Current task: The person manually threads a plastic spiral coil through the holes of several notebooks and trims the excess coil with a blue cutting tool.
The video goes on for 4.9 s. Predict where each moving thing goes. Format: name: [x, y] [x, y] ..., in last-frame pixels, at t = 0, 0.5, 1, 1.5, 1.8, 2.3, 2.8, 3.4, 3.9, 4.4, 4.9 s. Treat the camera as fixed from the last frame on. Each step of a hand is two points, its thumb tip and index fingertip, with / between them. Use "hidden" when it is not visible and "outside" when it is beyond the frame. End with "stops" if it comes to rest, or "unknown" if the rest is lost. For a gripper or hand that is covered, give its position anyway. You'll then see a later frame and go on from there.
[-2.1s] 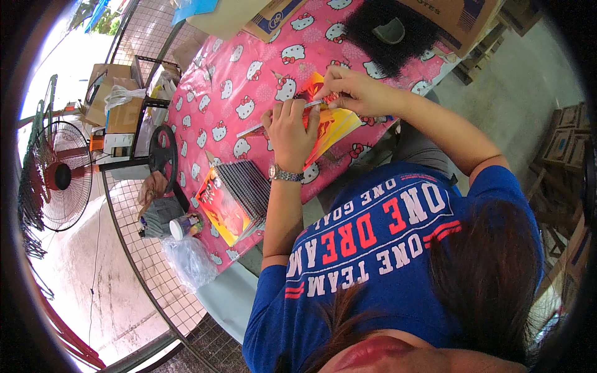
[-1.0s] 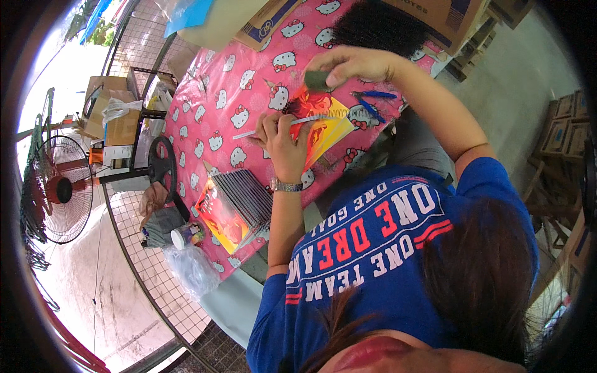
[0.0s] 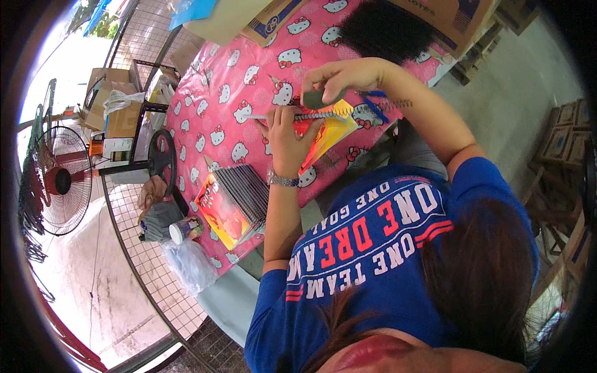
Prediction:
dark green rubber pad: [314, 99] [301, 101] [297, 105] [284, 100] [284, 103] [351, 34] [378, 34] stops
blue-handled cutting pliers: [372, 103] [372, 103] [372, 103] [372, 103] [372, 103] [372, 103] [354, 100] [272, 140] [354, 98] [365, 107] [365, 107]
red and yellow Glam Girl notebook: [300, 118] [299, 120] [308, 119] [311, 117] [313, 118] [303, 100] [285, 89] [292, 88] [212, 204] [221, 209] [219, 211]
red and yellow Glam Girl notebook: [328, 131] [328, 131] [328, 131] [328, 131] [328, 131] [328, 131] [328, 131] [328, 131] [328, 131] [328, 131] [305, 123]
black plastic spiral coil: [353, 110] [336, 113] [332, 113] [325, 107] [324, 108] [293, 93] [271, 87] [281, 84] [235, 190] [236, 198] [231, 198]
left hand: [320, 122]/[300, 113] [308, 121]/[285, 114] [306, 122]/[287, 115] [291, 121]/[274, 115] [287, 122]/[275, 116] [271, 120]/[265, 115] [261, 118]/[257, 117] [268, 123]/[264, 117] [205, 237]/[201, 235] [222, 242]/[219, 242] [286, 110]/[281, 102]
right hand: [326, 107]/[308, 105] [312, 105]/[295, 107] [306, 108]/[292, 109] [293, 101]/[277, 107] [293, 105]/[280, 109] [355, 48]/[358, 29] [360, 112]/[356, 87] [292, 144]/[280, 127] [363, 96]/[361, 83] [366, 56]/[365, 49] [322, 52]/[318, 44]

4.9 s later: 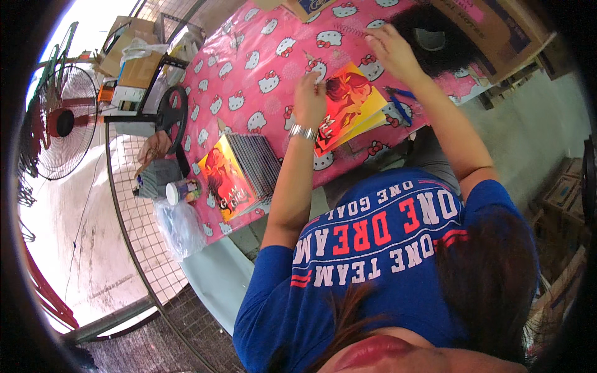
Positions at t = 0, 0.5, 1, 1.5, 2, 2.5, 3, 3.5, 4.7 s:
dark green rubber pad: [429, 39] [429, 39] [429, 39] [429, 39] [429, 39] [407, 60] [372, 96] [376, 96] [359, 107]
red and yellow Glam Girl notebook: [345, 104] [336, 91] [336, 98] [331, 94] [324, 97] [340, 95] [346, 105] [341, 103] [338, 117]
black plastic spiral coil: [359, 33] [385, 77] [377, 94] [375, 91] [375, 93] [397, 106] [409, 123] [394, 117] [372, 119]
left hand: [319, 88]/[315, 79] [320, 94]/[320, 84] [344, 103]/[331, 98] [361, 98]/[355, 87] [362, 100]/[357, 89] [365, 106]/[359, 96] [357, 119]/[343, 106] [356, 116]/[342, 101] [334, 119]/[320, 107]
right hand: [371, 41]/[369, 33] [386, 83]/[376, 71] [377, 97]/[369, 89] [375, 99]/[363, 86] [374, 99]/[366, 84] [402, 37]/[416, 31] [373, 102]/[358, 100] [369, 102]/[355, 100] [358, 99]/[340, 92]

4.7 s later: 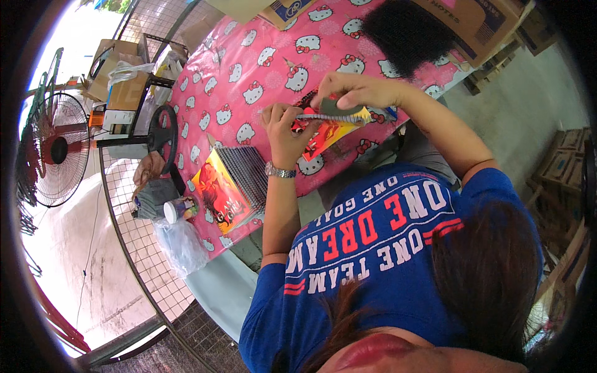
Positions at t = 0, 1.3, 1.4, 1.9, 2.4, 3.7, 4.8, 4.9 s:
dark green rubber pad: [338, 108] [316, 99] [322, 93] [307, 97] [379, 26] [408, 29] stops
blue-handled cutting pliers: [384, 113] [384, 113] [384, 113] [384, 113] [384, 113] [300, 129] [386, 101] [386, 101]
red and yellow Glam Girl notebook: [315, 120] [322, 117] [322, 117] [329, 116] [324, 100] [312, 84] [220, 190] [220, 190]
black plastic spiral coil: [354, 118] [348, 114] [345, 115] [337, 110] [317, 90] [302, 78] [235, 179] [235, 178]
left hand: [318, 123]/[302, 114] [328, 119]/[306, 107] [327, 119]/[305, 106] [307, 117]/[290, 107] [286, 109]/[279, 105] [287, 116]/[283, 113] [220, 191]/[207, 181] [218, 190]/[206, 181]
right hand: [337, 101]/[319, 96] [329, 107]/[322, 102] [326, 107]/[317, 103] [309, 102]/[299, 97] [380, 36]/[386, 20] [310, 143]/[298, 121] [383, 48]/[387, 44] [384, 47]/[385, 43]

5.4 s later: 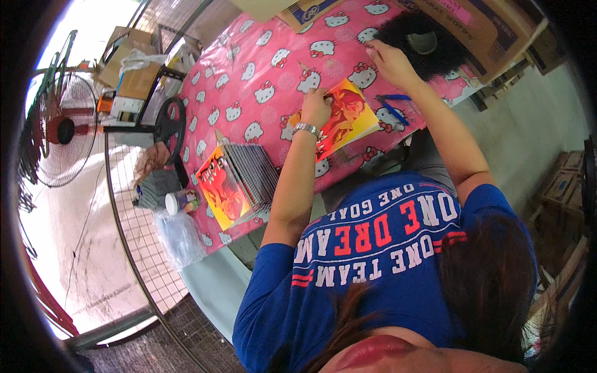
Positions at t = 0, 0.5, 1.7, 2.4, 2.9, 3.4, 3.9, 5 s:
dark green rubber pad: [422, 42] [422, 42] [422, 42] [360, 112] [376, 99] [358, 104] [345, 109] [341, 107]
red and yellow Glam Girl notebook: [340, 117] [328, 103] [334, 109] [348, 117] [348, 110] [361, 114] [366, 129] [357, 141]
black plastic spiral coil: [369, 46] [378, 84] [381, 114] [378, 128] [385, 127] [376, 123] [363, 121] [357, 127]
left hand: [328, 101]/[324, 89] [321, 107]/[321, 94] [344, 116]/[341, 105] [351, 130]/[339, 117] [354, 123]/[340, 108] [352, 125]/[333, 107] [338, 120]/[323, 103] [324, 124]/[308, 115]
right hand: [372, 51]/[369, 45] [379, 89]/[371, 77] [352, 91]/[351, 75] [364, 121]/[349, 114] [373, 110]/[353, 108] [362, 109]/[344, 104] [349, 113]/[340, 108] [337, 111]/[327, 110]

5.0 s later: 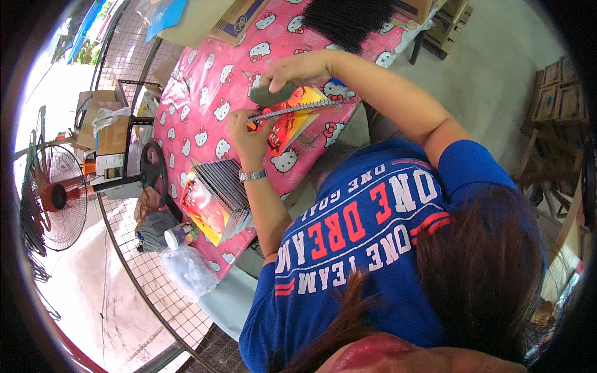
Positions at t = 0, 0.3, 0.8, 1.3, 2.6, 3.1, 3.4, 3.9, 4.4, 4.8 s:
dark green rubber pad: [271, 93] [266, 99] [272, 93] [306, 49] stops
blue-handled cutting pliers: [338, 83] [338, 83] [338, 83] [334, 79] [282, 126] [348, 83] stops
red and yellow Glam Girl notebook: [288, 116] [292, 110] [295, 110] [278, 87] [262, 98] [183, 220] [208, 216] [208, 211] [199, 196] [199, 196]
black plastic spiral coil: [300, 107] [302, 100] [297, 100] [262, 77] [259, 91] [154, 234] [217, 196] [218, 194] [195, 169] [195, 169]
left hand: [273, 117]/[255, 114] [272, 115]/[254, 115] [265, 113]/[252, 109] [249, 116]/[247, 117] [240, 131]/[230, 124] [162, 263]/[162, 262] [212, 253]/[207, 252] [214, 243]/[210, 243] [238, 160]/[228, 141] [169, 224]/[166, 217]
right hand: [274, 99]/[268, 103] [268, 98]/[264, 100] [281, 92]/[277, 91] [338, 84]/[328, 64] [293, 133]/[278, 120] [314, 145]/[280, 138] [358, 174]/[338, 211] [338, 165]/[275, 197] [339, 7]/outside [353, 12]/[352, 9]

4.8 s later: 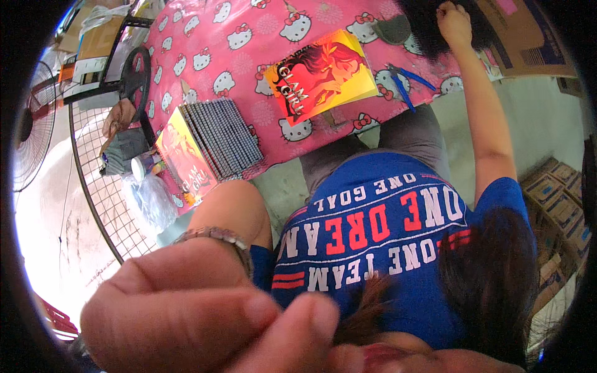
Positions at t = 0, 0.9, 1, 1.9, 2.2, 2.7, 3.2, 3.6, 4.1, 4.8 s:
dark green rubber pad: [394, 29] [394, 29] [394, 29] [394, 29] [394, 29] [394, 29] [378, 30] [356, 87] [359, 87] [346, 70]
red and yellow Glam Girl notebook: [322, 76] [328, 74] [327, 73] [292, 92] [293, 94] [289, 96] [292, 91] [297, 90] [298, 92] [308, 87]
black plastic spiral coil: hidden hidden hidden [368, 78] [357, 87] [345, 95] [371, 99] [376, 107] [376, 111] [382, 96]
left hand: outside/[231, 359] [317, 49]/[315, 38] [313, 48]/[309, 36] [329, 92]/[320, 82] [331, 95]/[321, 86] [339, 99]/[335, 83] [322, 97]/[302, 85] [335, 105]/[319, 86] [334, 107]/[316, 85] [315, 94]/[290, 78]
right hand: [441, 11]/[443, 7] [416, 7]/outside [411, 9]/outside [363, 78]/[351, 68] [367, 92]/[352, 83] [350, 91]/[341, 72] [375, 43]/[367, 21] [368, 103]/[339, 83] [369, 104]/[337, 90] [331, 77]/[314, 72]

